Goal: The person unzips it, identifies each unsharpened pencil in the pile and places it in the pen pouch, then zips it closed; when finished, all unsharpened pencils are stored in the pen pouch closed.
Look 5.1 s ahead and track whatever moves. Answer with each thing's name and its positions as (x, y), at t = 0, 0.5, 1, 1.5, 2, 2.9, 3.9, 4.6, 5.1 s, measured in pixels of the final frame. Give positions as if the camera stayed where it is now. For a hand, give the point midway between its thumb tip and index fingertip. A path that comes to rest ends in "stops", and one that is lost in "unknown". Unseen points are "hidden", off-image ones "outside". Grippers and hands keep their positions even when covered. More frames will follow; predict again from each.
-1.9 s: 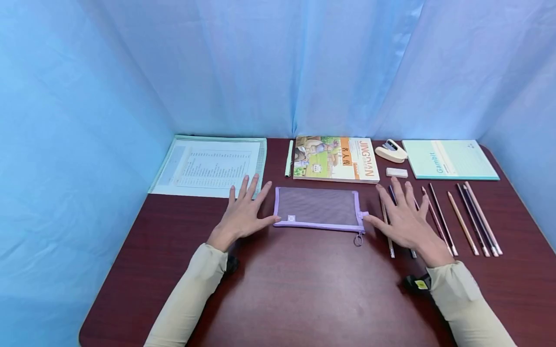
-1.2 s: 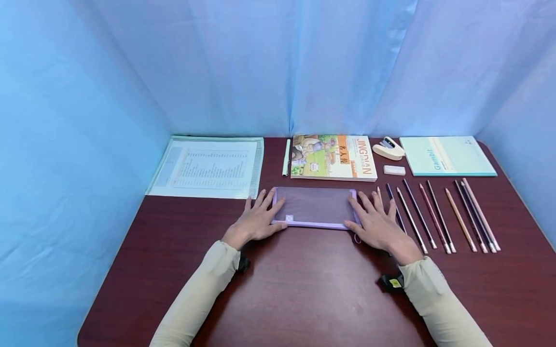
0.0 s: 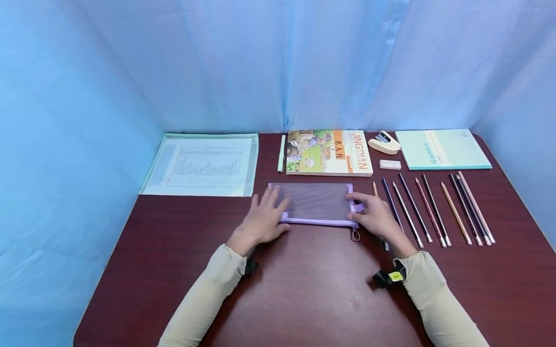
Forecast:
left hand: (297, 211) (360, 246) (353, 235) (352, 229) (342, 232) (289, 222) (276, 218) (299, 214) (310, 223)

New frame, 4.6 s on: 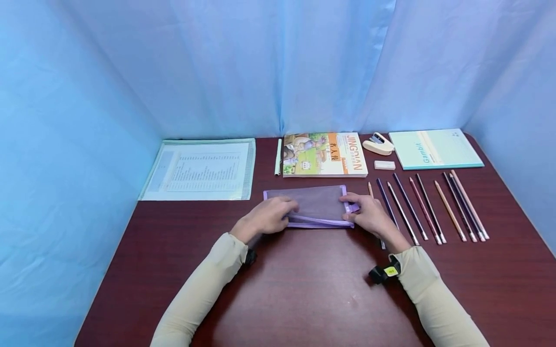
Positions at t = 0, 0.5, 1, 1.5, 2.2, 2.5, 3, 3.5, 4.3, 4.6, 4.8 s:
purple mesh pen pouch: (308, 206) (306, 210) (294, 222) (291, 224) (289, 221) stops
blue unsharpened pencil: (391, 212) (391, 212) (391, 212) (391, 212) (390, 213) (390, 213) (363, 215) (324, 222) (302, 218) (293, 216) hidden
left hand: (296, 215) (307, 223) (301, 227) (302, 224) (307, 220) (306, 219) stops
right hand: (345, 206) (343, 206) (366, 193) (391, 209) (392, 210) (392, 211) (363, 210) (326, 213) (311, 208) (317, 208) (335, 206)

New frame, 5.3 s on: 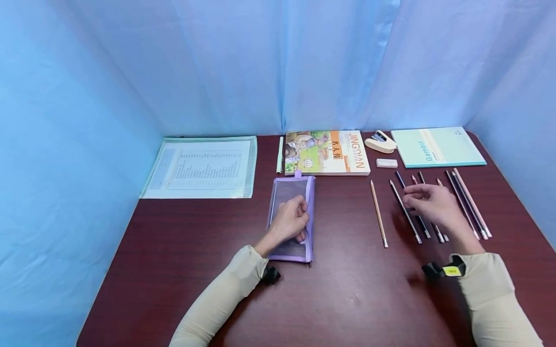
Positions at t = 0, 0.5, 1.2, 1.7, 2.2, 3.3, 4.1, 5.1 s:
blue unsharpened pencil: (413, 204) (413, 204) (416, 202) (375, 208) (325, 219) hidden hidden hidden
right hand: (405, 195) (415, 197) (415, 193) (376, 197) (328, 207) (333, 202) (437, 191) (440, 197)

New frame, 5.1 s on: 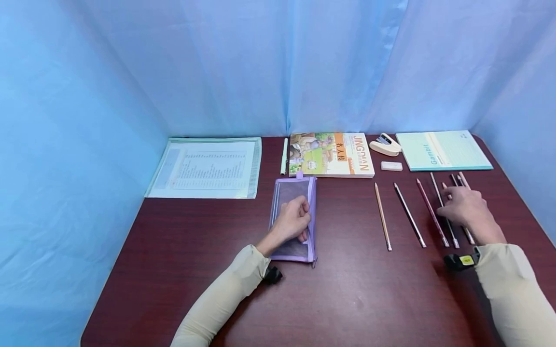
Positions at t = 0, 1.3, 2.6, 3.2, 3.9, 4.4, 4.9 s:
black unsharpened pencil: (444, 209) (343, 221) hidden hidden hidden hidden hidden
black unsharpened pencil: (467, 208) (467, 208) (467, 208) (467, 208) (467, 208) (471, 208) (453, 201)
right hand: (445, 201) (342, 210) (364, 196) (464, 190) (474, 203) (473, 201) (447, 192)

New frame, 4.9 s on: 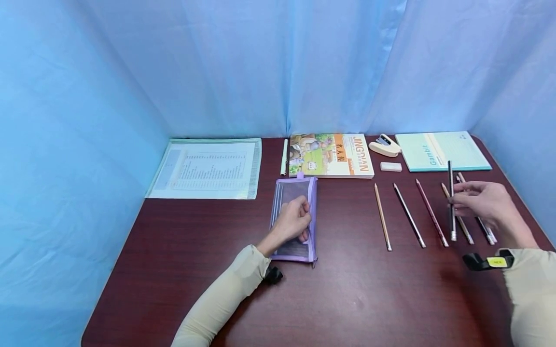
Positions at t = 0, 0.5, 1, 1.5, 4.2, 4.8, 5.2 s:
black unsharpened pencil: (452, 200) (388, 208) (334, 224) (309, 218) hidden hidden hidden
tan unsharpened pencil: (478, 207) (478, 207) (478, 207) (478, 207) (496, 200) (439, 197) (390, 207)
right hand: (446, 192) (389, 199) (332, 216) (316, 207) (487, 198) (440, 193) (389, 202)

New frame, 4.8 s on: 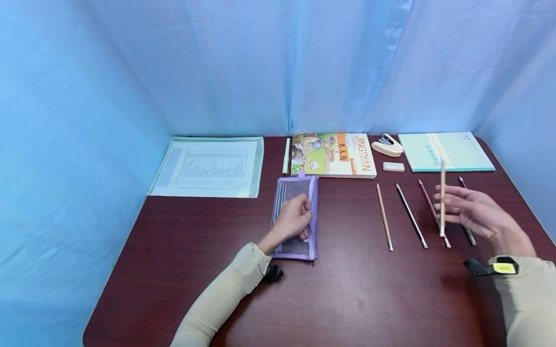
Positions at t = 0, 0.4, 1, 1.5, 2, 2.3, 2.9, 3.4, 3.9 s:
tan unsharpened pencil: (442, 198) (393, 207) (329, 218) (313, 219) (307, 218) (303, 217) (294, 216) stops
left hand: (314, 213) (315, 212) (315, 213) (315, 212) (315, 213) (316, 214) (315, 236) (304, 262) (282, 242)
right hand: (443, 194) (392, 202) (330, 212) (317, 209) (327, 189) (320, 177) (321, 186) (332, 192) (351, 206)

